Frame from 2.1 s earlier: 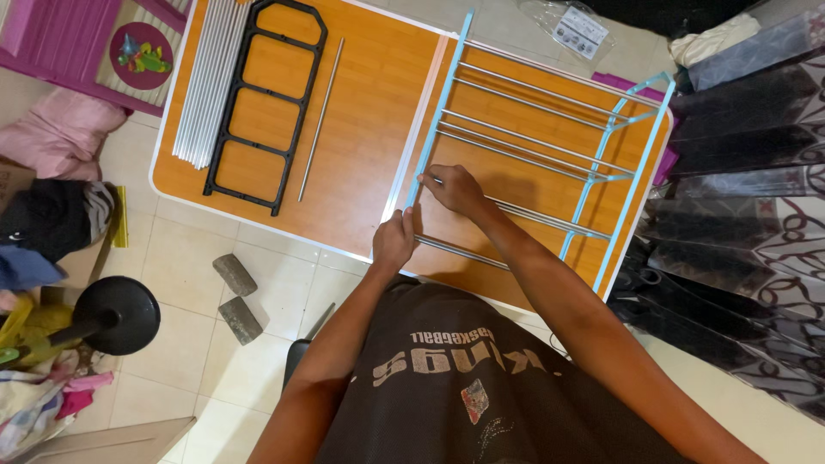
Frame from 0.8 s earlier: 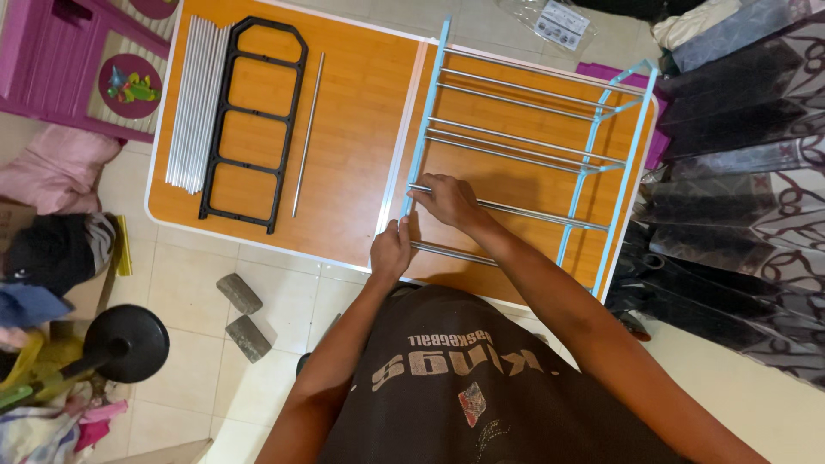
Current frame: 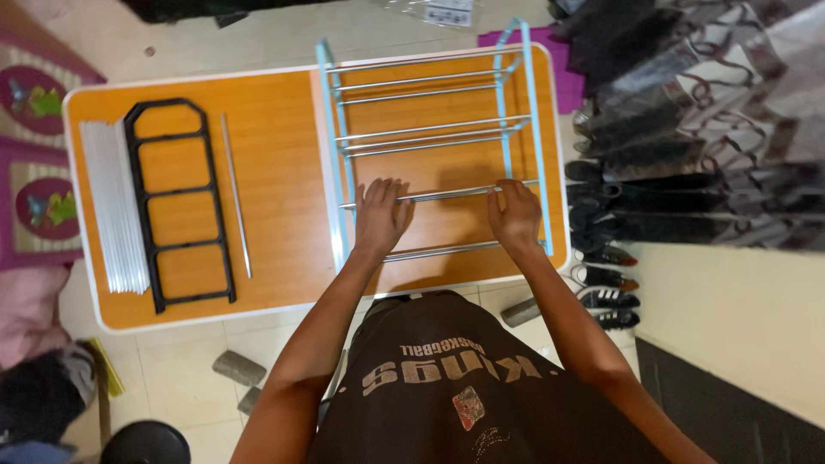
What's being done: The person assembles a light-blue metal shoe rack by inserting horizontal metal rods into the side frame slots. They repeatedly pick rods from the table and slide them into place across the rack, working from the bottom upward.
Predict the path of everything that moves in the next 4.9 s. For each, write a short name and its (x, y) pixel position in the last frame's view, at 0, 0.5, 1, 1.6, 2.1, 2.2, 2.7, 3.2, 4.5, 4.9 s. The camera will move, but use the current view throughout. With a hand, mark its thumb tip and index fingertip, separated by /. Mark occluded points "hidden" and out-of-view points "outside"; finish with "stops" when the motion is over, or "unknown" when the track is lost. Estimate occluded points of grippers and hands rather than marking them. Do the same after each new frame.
left hand: (407, 202)/(398, 180) (478, 188)/(472, 190) (531, 185)/(515, 189) (539, 185)/(511, 195) (541, 190)/(512, 186) (543, 193)/(514, 188) (517, 187)/(512, 187) (508, 192)/(508, 189) (410, 197)/(413, 185) (379, 205)/(383, 201)
right hand: (491, 192)/(498, 185) (537, 200)/(543, 183) (546, 193)/(542, 181) (544, 194)/(541, 179) (545, 193)/(542, 179) (541, 194)/(538, 183) (548, 195)/(553, 180) (534, 188)/(531, 178) (495, 189)/(488, 182) (482, 186)/(475, 180)

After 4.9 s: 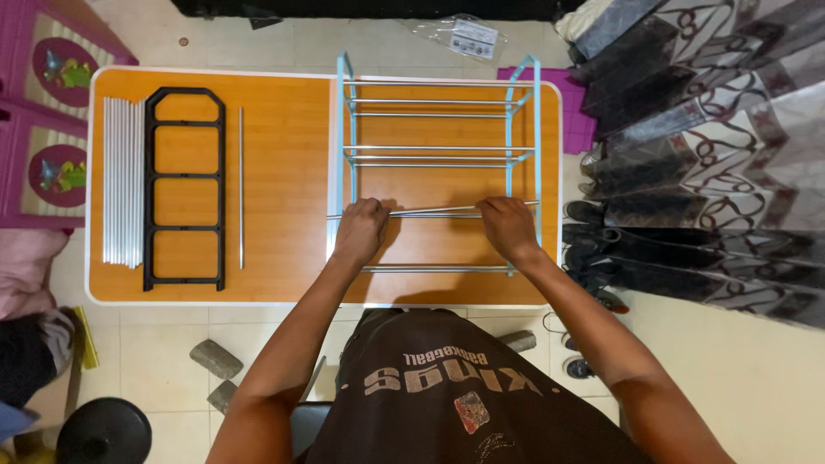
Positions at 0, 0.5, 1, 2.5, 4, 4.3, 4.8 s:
silver metal rod: (433, 210) (365, 184) (292, 199) (260, 211) (236, 203) stops
silver metal rod: (438, 148) (438, 148) (438, 148) (438, 148) (438, 148) (438, 148) (425, 164)
left hand: (381, 218)/(386, 214) (318, 233)/(316, 216) (260, 260)/(257, 251) (247, 261)/(249, 264) (330, 206)/(321, 202) (324, 203)/(331, 217) (323, 204)/(330, 223)
right hand: (484, 212)/(478, 205) (397, 158)/(384, 150) (280, 168)/(268, 164) (243, 175)/(239, 173) (366, 175)/(367, 170) (339, 167)/(338, 160) (326, 167)/(333, 167)

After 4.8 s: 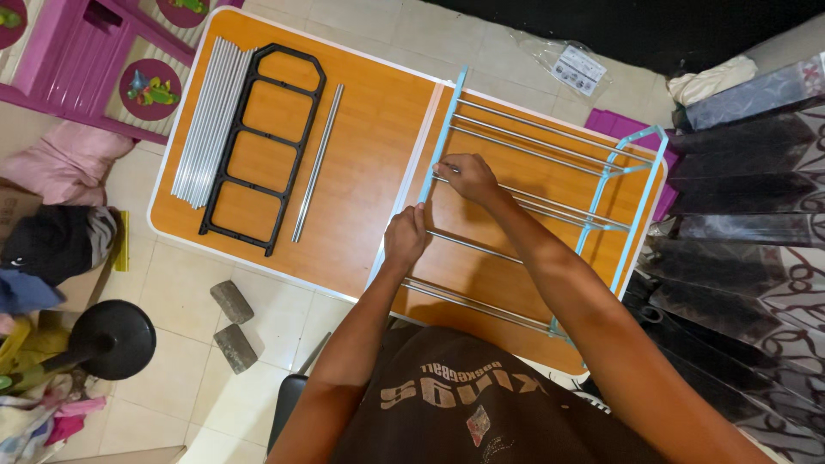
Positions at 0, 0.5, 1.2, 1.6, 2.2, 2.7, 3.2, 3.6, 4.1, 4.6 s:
silver metal rod: (532, 196) (536, 194) (545, 198) (558, 202) (586, 207) (578, 206) (575, 205) stops
left hand: (420, 204)/(417, 223) (420, 203)/(419, 223) (423, 206)/(424, 215) (465, 203)/(456, 180) (583, 214)/(579, 201) (639, 229)/(619, 228) (633, 237)/(614, 232) (634, 239)/(611, 232) (600, 228)/(609, 228) (590, 225)/(598, 221)
right hand: (436, 168)/(439, 169) (432, 169)/(443, 172) (460, 179)/(472, 167) (566, 212)/(579, 205) (631, 255)/(632, 250) (637, 253)/(631, 249) (637, 255)/(629, 251) (637, 255)/(629, 251) (645, 251)/(650, 240) (633, 238)/(635, 231)

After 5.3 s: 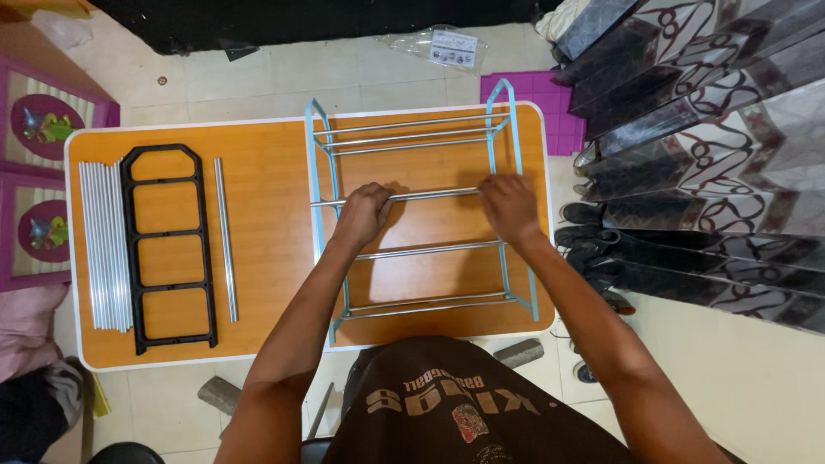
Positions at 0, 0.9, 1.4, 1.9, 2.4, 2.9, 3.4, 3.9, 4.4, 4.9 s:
silver metal rod: (420, 195) (372, 188) (286, 205) (256, 238) (247, 250) (244, 246) (233, 243) (239, 237) stops
left hand: (389, 202)/(392, 196) (321, 221)/(321, 210) (254, 273)/(250, 262) (250, 295)/(242, 287) (238, 299)/(239, 296) (236, 300)/(237, 300) (235, 296)/(233, 297) (276, 240)/(271, 229) (335, 201)/(322, 191) (342, 185)/(342, 190)
right hand: (484, 195)/(481, 188) (420, 168)/(412, 164) (290, 175)/(278, 170) (240, 205)/(241, 204) (239, 217)/(236, 215) (238, 209)/(234, 209) (227, 206)/(233, 207) (333, 177)/(330, 166) (391, 182)/(392, 173) (358, 148)/(358, 137)

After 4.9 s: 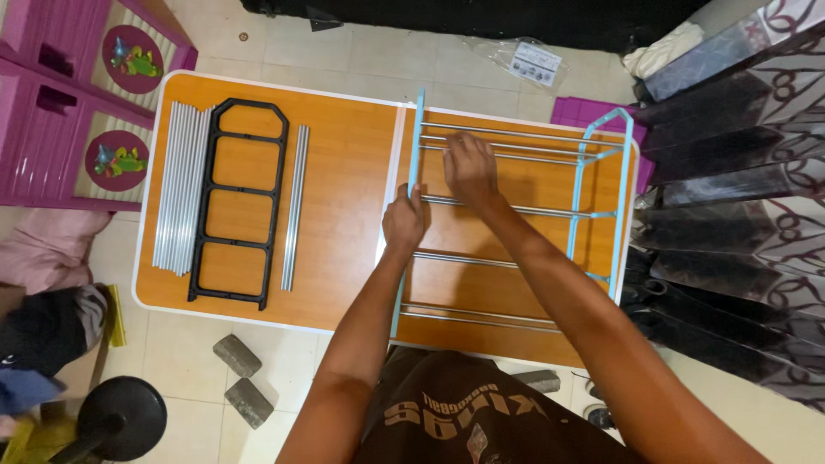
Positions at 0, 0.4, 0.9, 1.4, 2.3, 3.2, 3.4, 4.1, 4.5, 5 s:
silver metal rod: (522, 134) (523, 134) (525, 135) (526, 140) (523, 137) (514, 144) (514, 144) (511, 146) stops
left hand: (417, 185)/(412, 189) (416, 187)/(413, 189) (415, 190)/(411, 190) (414, 190)/(409, 191) (413, 189)/(407, 191) (438, 193)/(419, 165) (458, 189)/(443, 160) (600, 162)/(588, 154) (612, 166)/(582, 165) (614, 167)/(582, 166)
right hand: (446, 153)/(449, 141) (422, 129)/(436, 135) (420, 132)/(436, 137) (420, 134)/(445, 143) (423, 135)/(436, 130) (601, 185)/(611, 175) (607, 189)/(624, 181) (611, 184)/(607, 171) stops

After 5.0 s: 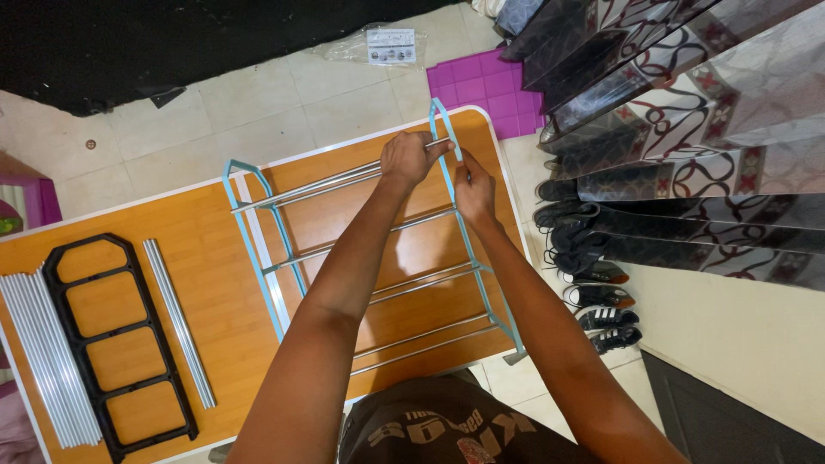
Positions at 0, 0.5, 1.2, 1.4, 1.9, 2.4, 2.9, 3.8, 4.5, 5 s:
silver metal rod: (340, 175) (339, 178) (338, 171) (338, 168) (340, 174) (338, 176) (327, 189) (180, 282) (151, 334) (140, 341)
left hand: (454, 147)/(428, 155) (454, 147)/(427, 158) (424, 156)/(425, 152) (423, 158)/(425, 153) (381, 172)/(385, 161) (302, 189)/(305, 181) (279, 207)/(282, 200) (191, 344)/(182, 331) (176, 376)/(178, 372) (180, 382)/(181, 379)
right hand: (462, 164)/(460, 148) (463, 163)/(461, 148) (471, 160)/(470, 145) (453, 157)/(451, 144) (446, 155)/(438, 148) (421, 159)/(419, 151) (391, 174)/(385, 168) (207, 230)/(188, 226) (156, 287)/(157, 285) (150, 292)/(147, 293)

